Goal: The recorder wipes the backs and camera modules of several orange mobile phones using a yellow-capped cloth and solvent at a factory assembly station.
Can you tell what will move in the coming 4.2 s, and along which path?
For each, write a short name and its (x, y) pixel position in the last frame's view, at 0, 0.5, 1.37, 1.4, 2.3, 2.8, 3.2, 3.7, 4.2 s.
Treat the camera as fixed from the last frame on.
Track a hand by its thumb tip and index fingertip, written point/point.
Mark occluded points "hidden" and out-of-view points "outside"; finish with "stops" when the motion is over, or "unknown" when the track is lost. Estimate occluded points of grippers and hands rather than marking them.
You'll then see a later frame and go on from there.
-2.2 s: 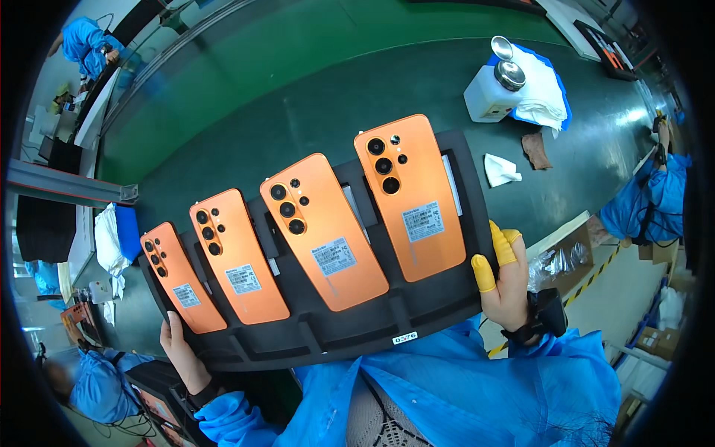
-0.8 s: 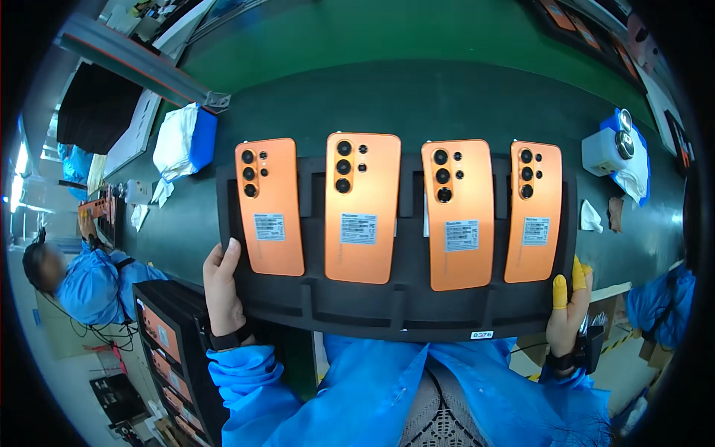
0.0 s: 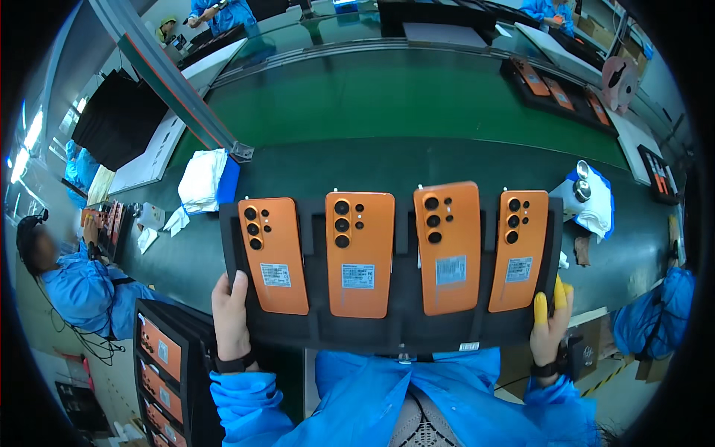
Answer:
black foam tray of orange phones: (397, 272) (395, 217) (379, 227) (378, 228) (376, 227) (388, 164) (394, 107) (368, 86) (368, 86)
orange phone: (449, 248) (432, 194) (400, 214) (400, 215) (409, 228) (417, 159) (415, 100) (388, 80) (388, 80)
left hand: (242, 269)/(250, 270) (250, 224)/(256, 234) (378, 228)/(375, 244) (386, 226)/(383, 248) (400, 227)/(398, 237) (318, 279)/(314, 267) (313, 309)/(312, 303) (315, 309)/(312, 303) (301, 301)/(296, 298)
right hand: (538, 299)/(548, 278) (534, 240)/(540, 220) (507, 250)/(515, 231) (507, 250)/(516, 231) (506, 249)/(514, 230) (511, 150)/(518, 135) (480, 96)/(490, 87) (347, 104)/(352, 84) (306, 218)/(304, 201)

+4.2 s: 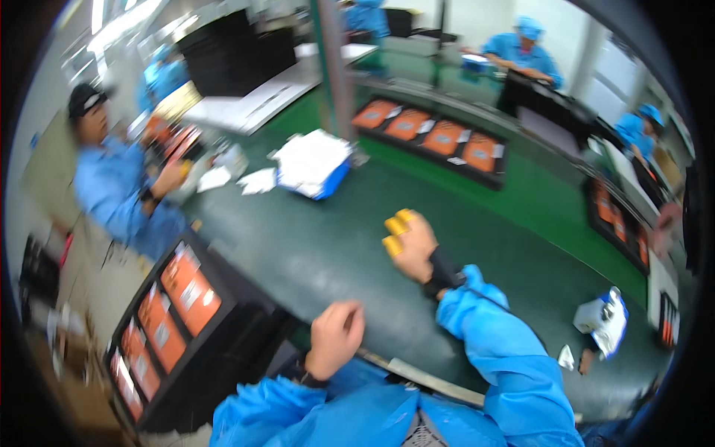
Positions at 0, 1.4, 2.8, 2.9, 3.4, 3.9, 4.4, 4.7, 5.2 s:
black foam tray of orange phones: (162, 330) (220, 358) (433, 311) (442, 311) (464, 319) stops
orange phone: (190, 291) (292, 307) (517, 329) (517, 330) (523, 334) (516, 324) (517, 323) (519, 324) (556, 330)
orange phone: (161, 330) (229, 344) (461, 317) (462, 316) (468, 321) (468, 323) (467, 308) (467, 309) (478, 304)
orange phone: (140, 359) (180, 378) (422, 306) (429, 307) (466, 302) stops
orange phone: (125, 386) (149, 398) (358, 287) (366, 287) (387, 291) stops
left hand: (360, 312)/(358, 308) (322, 379)/(292, 360) (319, 252)/(301, 258) (318, 254)/(303, 249) (451, 311)/(445, 318) (475, 323)/(470, 316) (465, 292)/(475, 290) stops
right hand: (388, 241)/(392, 225) (327, 322)/(330, 279) (528, 357)/(543, 337) (527, 357)/(547, 338) (513, 357)/(528, 343) (492, 357)/(518, 333) (489, 359)/(518, 334) (491, 359)/(520, 332) (561, 332)/(549, 319)

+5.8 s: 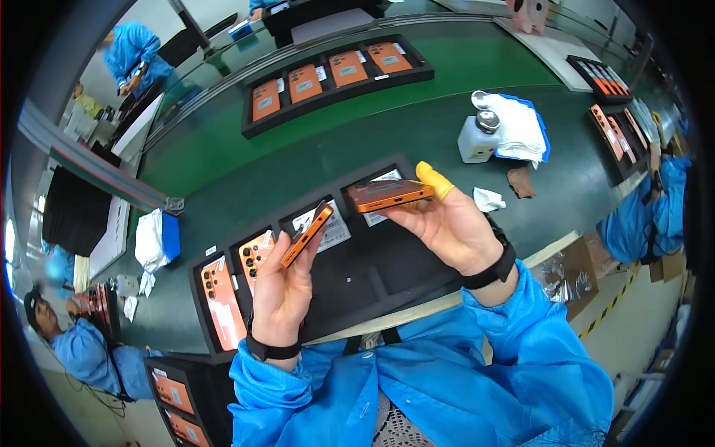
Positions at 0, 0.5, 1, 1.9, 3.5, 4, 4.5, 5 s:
orange phone: (390, 196) (394, 217) (390, 224) (393, 228) (381, 201) stops
orange phone: (307, 234) (319, 253) (337, 243) (315, 246) (317, 229) stops
orange phone: (258, 260) (258, 260) (258, 260) (258, 260) (262, 286) (254, 269) (226, 287) (222, 290)
orange phone: (222, 303) (222, 303) (222, 303) (222, 303) (227, 307) (222, 288) (219, 302) (212, 306)
left hand: (273, 236)/(302, 220) (311, 246)/(310, 223) (356, 238)/(304, 212) (304, 252)/(300, 252) (216, 307)/(215, 324) (211, 287)/(215, 300) (208, 299)/(213, 298) (195, 308)/(208, 293)
right hand: (430, 164)/(397, 170) (419, 211)/(400, 198) (407, 215)/(391, 210) (414, 230)/(410, 199) (304, 317)/(302, 294) (257, 292)/(257, 273) (257, 340)/(251, 287) (258, 338)/(253, 285)

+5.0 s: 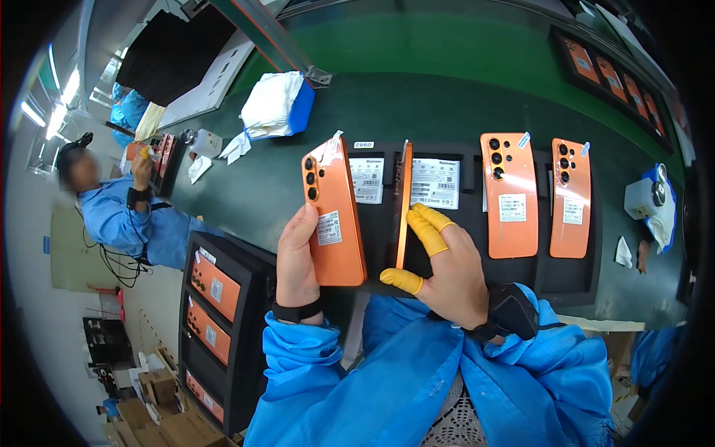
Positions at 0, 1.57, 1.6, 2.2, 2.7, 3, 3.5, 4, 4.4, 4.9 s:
orange phone: (403, 209) (439, 223) (440, 223) (459, 221) (457, 216) (459, 217) (455, 211) (445, 217) (437, 217) (479, 181)
orange phone: (334, 212) (370, 216) (374, 217) (387, 209) (383, 205) (376, 211) (356, 203) (372, 218) (364, 219) (326, 185)
left hand: (308, 205)/(330, 193) (362, 210)/(361, 188) (369, 211)/(365, 187) (403, 210)/(376, 183) (403, 208)/(373, 178) (391, 210)/(375, 192) (353, 231)/(348, 203) (352, 228)/(349, 217) (342, 229)/(342, 217) (312, 191)/(313, 177)
right hand: (385, 277)/(413, 213) (462, 212)/(443, 193) (460, 212)/(443, 195) (476, 220)/(459, 204) (475, 213)/(458, 201) (478, 215)/(460, 204) (476, 228)/(475, 193) (480, 248)/(485, 218) (473, 245)/(478, 216) (490, 199)/(490, 169)

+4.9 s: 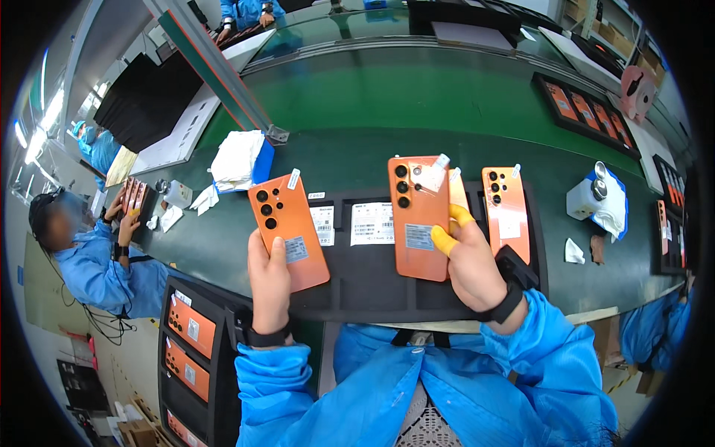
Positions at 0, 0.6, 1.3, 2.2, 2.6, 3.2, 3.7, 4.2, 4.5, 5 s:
orange phone: (421, 218) (372, 218) (374, 211) stops
orange phone: (289, 232) (314, 206) stops
clear protective films: hidden hidden hidden hidden (500, 222) (480, 218) (462, 214) (443, 246) (366, 255) (389, 229)
left hand: (278, 239)/(278, 226) (314, 236)/(302, 205) (357, 270)/(336, 236) (362, 275)/(358, 260) (493, 288)/(499, 247) (492, 274)/(473, 227) (443, 277)/(414, 237) (439, 278)/(418, 238) (430, 275)/(395, 237) (370, 269)/(338, 239)
right hand: (431, 232)/(430, 206) (371, 240)/(368, 206) (523, 256)/(518, 244) (553, 252)/(556, 233) (524, 176)/(525, 166) (529, 394)/(519, 384) (467, 172)/(468, 166) (442, 317)/(432, 312) (390, 173)/(390, 163) (405, 163)/(414, 160)

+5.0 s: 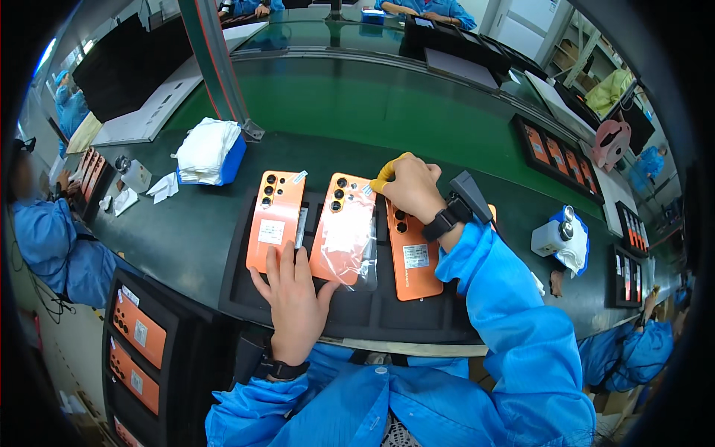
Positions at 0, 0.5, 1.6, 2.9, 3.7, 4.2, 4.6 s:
clear protective films: (352, 246) (244, 364) (244, 380) (512, 379) hidden hidden hidden
small white wiping cloth: (538, 285) (538, 285) (538, 285) (538, 285) (538, 285) (543, 262) (566, 230)
left hand: (330, 285)/(301, 251) (326, 280)/(287, 251) (284, 276)/(230, 241) (270, 258)/(238, 240) (333, 277)/(325, 245) (451, 323)/(458, 304) (461, 325)/(468, 291)
right hand: (378, 182)/(387, 180) (300, 377)/(297, 360) (302, 406)/(302, 396) (527, 377)/(530, 375) (592, 316)/(603, 308) (547, 277)/(545, 269) (573, 248)/(570, 235)

